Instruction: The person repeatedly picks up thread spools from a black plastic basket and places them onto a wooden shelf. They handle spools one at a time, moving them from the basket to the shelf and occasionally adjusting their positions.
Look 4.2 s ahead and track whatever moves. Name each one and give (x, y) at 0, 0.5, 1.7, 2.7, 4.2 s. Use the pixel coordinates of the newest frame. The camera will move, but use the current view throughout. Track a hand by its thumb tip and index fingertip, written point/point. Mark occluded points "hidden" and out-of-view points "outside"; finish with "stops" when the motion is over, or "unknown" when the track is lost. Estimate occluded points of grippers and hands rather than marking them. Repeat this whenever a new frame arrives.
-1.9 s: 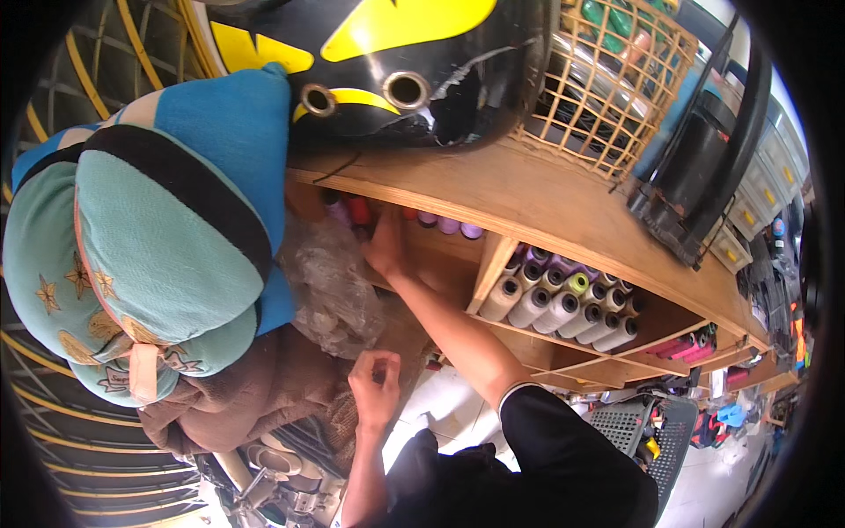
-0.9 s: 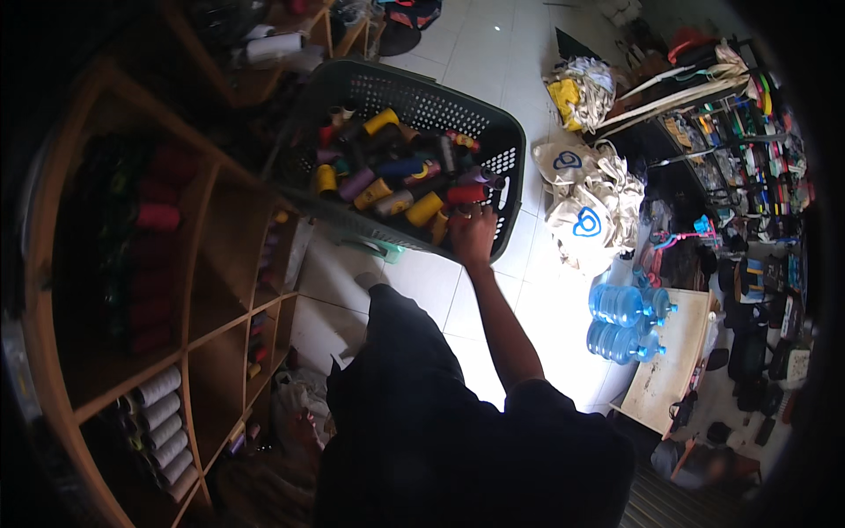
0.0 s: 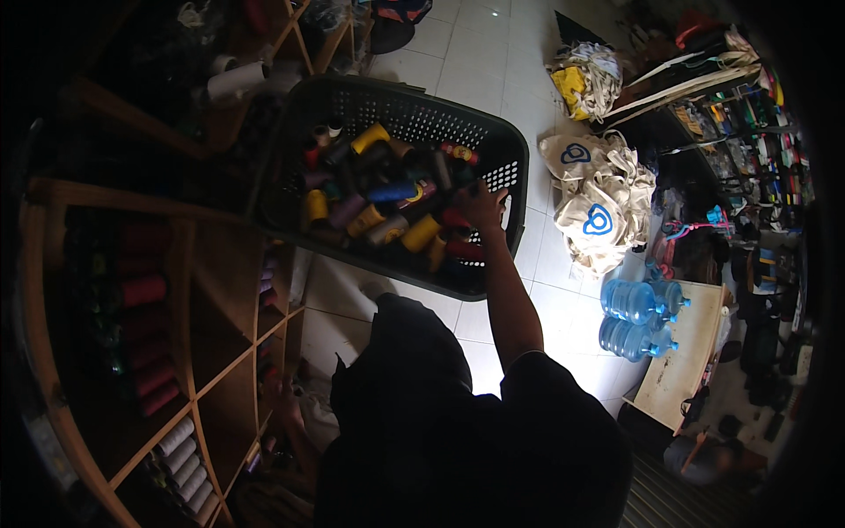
large lilac thread spool: (469, 194) (471, 185) (344, 293) (280, 329) (278, 329)
lilac thread spool: hidden hidden (313, 301) (260, 342) (261, 342)
blue thread spool: (391, 191) (391, 191) (391, 191) (381, 199) (308, 332)
slim red thread spool: (465, 249) (465, 249) (465, 249) hidden (469, 194)
left hand: (287, 377)/(285, 380) (280, 346)/(276, 348) (313, 311)/(311, 287) (291, 353)/(276, 326) (283, 356)/(280, 337)
right hand: (460, 193)/(476, 184) (484, 187)/(494, 182) (332, 275)/(326, 248) (390, 209)/(388, 179) (450, 196)/(460, 197)

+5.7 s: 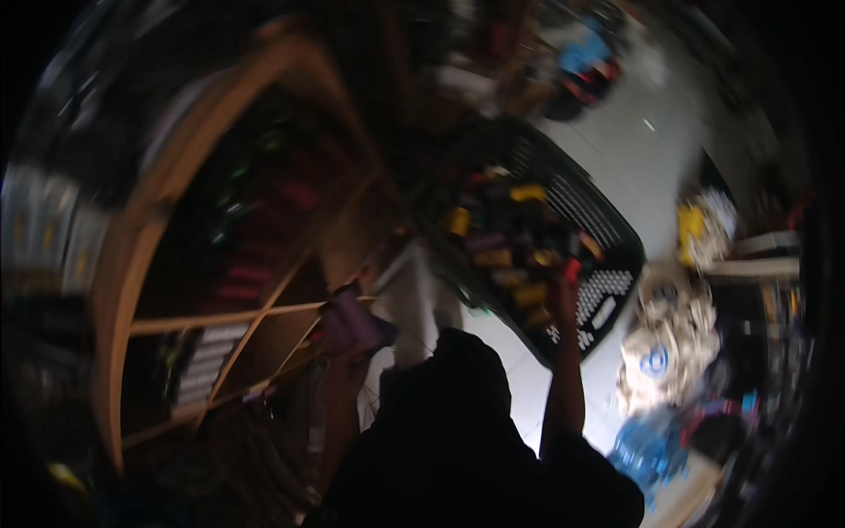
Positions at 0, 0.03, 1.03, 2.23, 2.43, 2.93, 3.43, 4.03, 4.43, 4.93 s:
large lilac thread spool: (357, 319) (355, 324) (276, 460) (231, 495) (224, 494) (202, 482) (201, 482) (190, 486) stops
lilac thread spool: (337, 327) (335, 334) (278, 467) (243, 505) (236, 504) (215, 493) (214, 493) (201, 495) stops
blue thread spool: (383, 333) (380, 338) (282, 468) (216, 507) (209, 506) (190, 496) (190, 495) (178, 494) (179, 443) (154, 400)
red thread spool: (570, 269) (570, 270) (262, 446) (147, 426) stops
slim red thread spool: hidden hidden (272, 438) (150, 425) (152, 423) (157, 403) (150, 411) stops
left hand: (357, 356)/(344, 337) (357, 352)/(345, 332) (300, 477)/(280, 444) (252, 501)/(239, 487) (245, 498)/(232, 487) (222, 484)/(212, 477) (220, 484)/(210, 477) (211, 490)/(195, 477) (209, 486)/(194, 468) (213, 484)/(203, 474)
right hand: (555, 272)/(551, 265) (555, 271)/(550, 261) (283, 438)/(274, 416) (159, 418)/(143, 403) (160, 418)/(146, 402) (157, 406)/(157, 386) (158, 408)/(144, 391) (184, 455)/(186, 448) (191, 446)/(182, 428) (164, 400)/(153, 383)

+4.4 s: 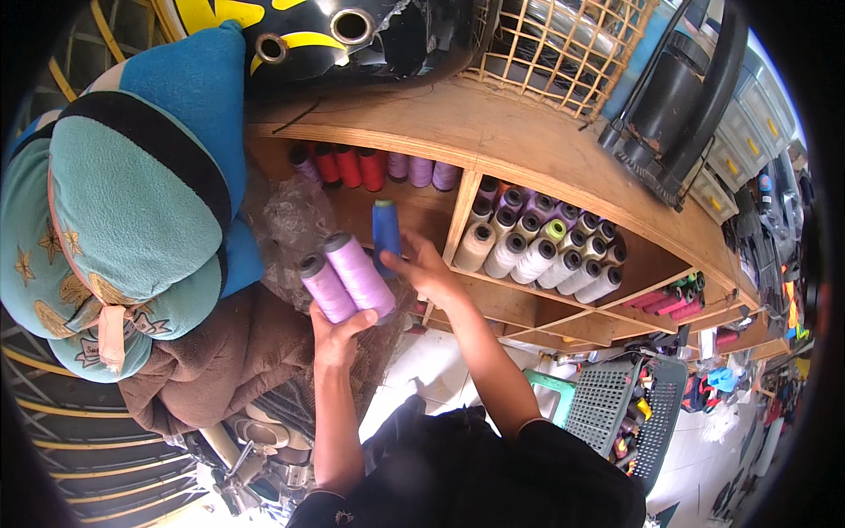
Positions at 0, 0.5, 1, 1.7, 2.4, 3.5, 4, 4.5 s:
large lilac thread spool: (359, 275) (349, 279) (352, 276) (400, 271) (411, 178) (412, 176) (412, 176) hidden
lilac thread spool: (327, 288) (319, 296) (325, 293) (364, 293) (354, 289) (439, 185) (441, 182) hidden
blue thread spool: (385, 235) (389, 171) (391, 169) (390, 174) (390, 174) (390, 174) (390, 174) hidden
left hand: (374, 315)/(351, 268) (366, 315)/(345, 283) (373, 309)/(350, 280) (405, 311)/(378, 281) (359, 302)/(341, 275) (445, 201)/(429, 182) (448, 196)/(428, 185) (411, 256)/(409, 262)
right hand: (381, 254)/(383, 228) (383, 183)/(405, 165) (383, 182)/(404, 166) (389, 291)/(397, 267) (396, 184)/(424, 170) (459, 374)/(470, 353) (478, 382)/(486, 365) (536, 396)/(549, 389)

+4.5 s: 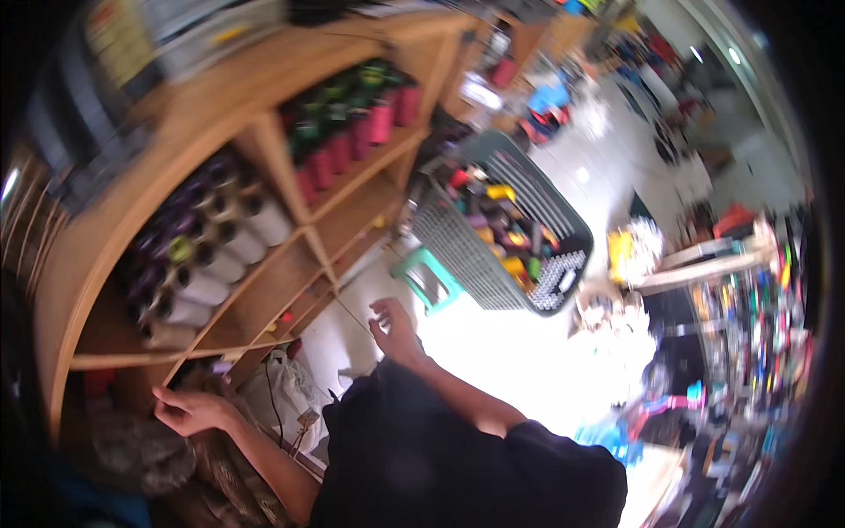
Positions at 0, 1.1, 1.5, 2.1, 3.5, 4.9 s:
bright red thread spool: (459, 178) (459, 178) (459, 178) (459, 178) (459, 178) (476, 226)
cream thread spool: hidden (483, 169) (483, 169) (483, 169) (473, 176) (495, 187)
mauve thread spool: hidden (468, 225) (468, 225) (468, 225) (382, 273) (467, 218)
grey thread spool with yellow label: hidden (484, 252) (514, 251) (533, 255) stops
left hand: (158, 386)/(167, 385) (334, 378)/(330, 380) (344, 376)/(339, 380) (343, 334)/(338, 336) (414, 275)/(390, 260) (502, 215)/(486, 201)
right hand: (374, 322)/(375, 307) (482, 268)/(482, 252) (506, 265)/(512, 247) (463, 241)/(471, 220) (456, 192)/(463, 182) (506, 220)/(492, 222)

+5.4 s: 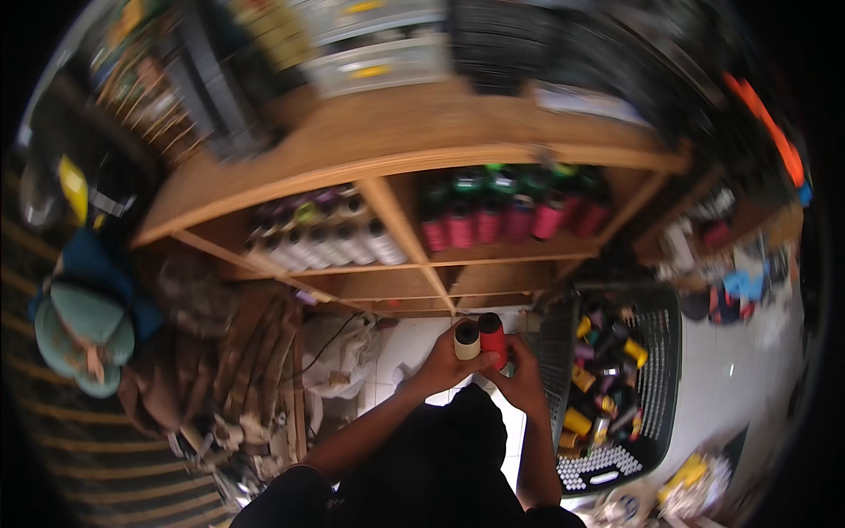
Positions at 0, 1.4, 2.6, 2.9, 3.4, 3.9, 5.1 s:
bright red thread spool: (492, 341) (610, 478) (242, 290) (247, 236) (201, 259) (196, 257) (190, 259)
cream thread spool: (466, 341) (585, 387) hidden hidden hidden hidden hidden
left hand: (493, 356)/(485, 336) (582, 399)/(588, 380) (246, 301)/(235, 289) (249, 252)/(240, 238) (211, 265)/(203, 260) (203, 264)/(200, 264) (219, 274)/(221, 273)
right hand: (479, 367)/(494, 339) (599, 475)/(605, 472) (250, 302)/(247, 279) (247, 256)/(250, 235) (214, 263)/(210, 247) (202, 262)/(200, 247) (248, 302)/(245, 294)

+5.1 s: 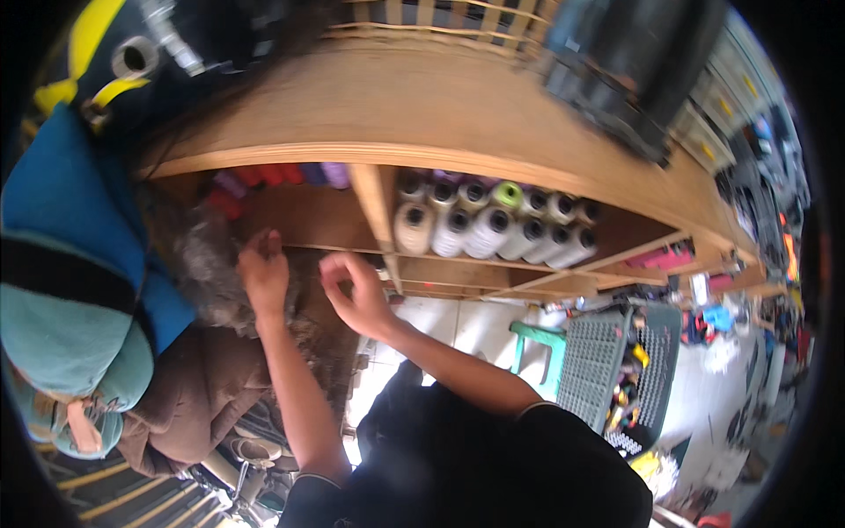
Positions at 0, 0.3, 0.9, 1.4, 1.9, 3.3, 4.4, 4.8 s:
cream thread spool: hidden hidden (597, 387) (623, 387) (590, 332) (235, 190) (268, 207) hidden
left hand: (274, 234)/(270, 231) (381, 301)/(375, 309) (533, 353)/(525, 344) (587, 364)/(587, 356) (574, 345)/(571, 324) (247, 206)/(243, 207) (399, 324)/(389, 325) (404, 367)/(403, 363)
right hand: (330, 281)/(331, 271) (526, 356)/(534, 351) (595, 389)/(608, 392) (611, 386)/(619, 387) (563, 352)/(574, 326) (253, 201)/(255, 178) (525, 353)/(529, 351) (604, 391)/(606, 392)

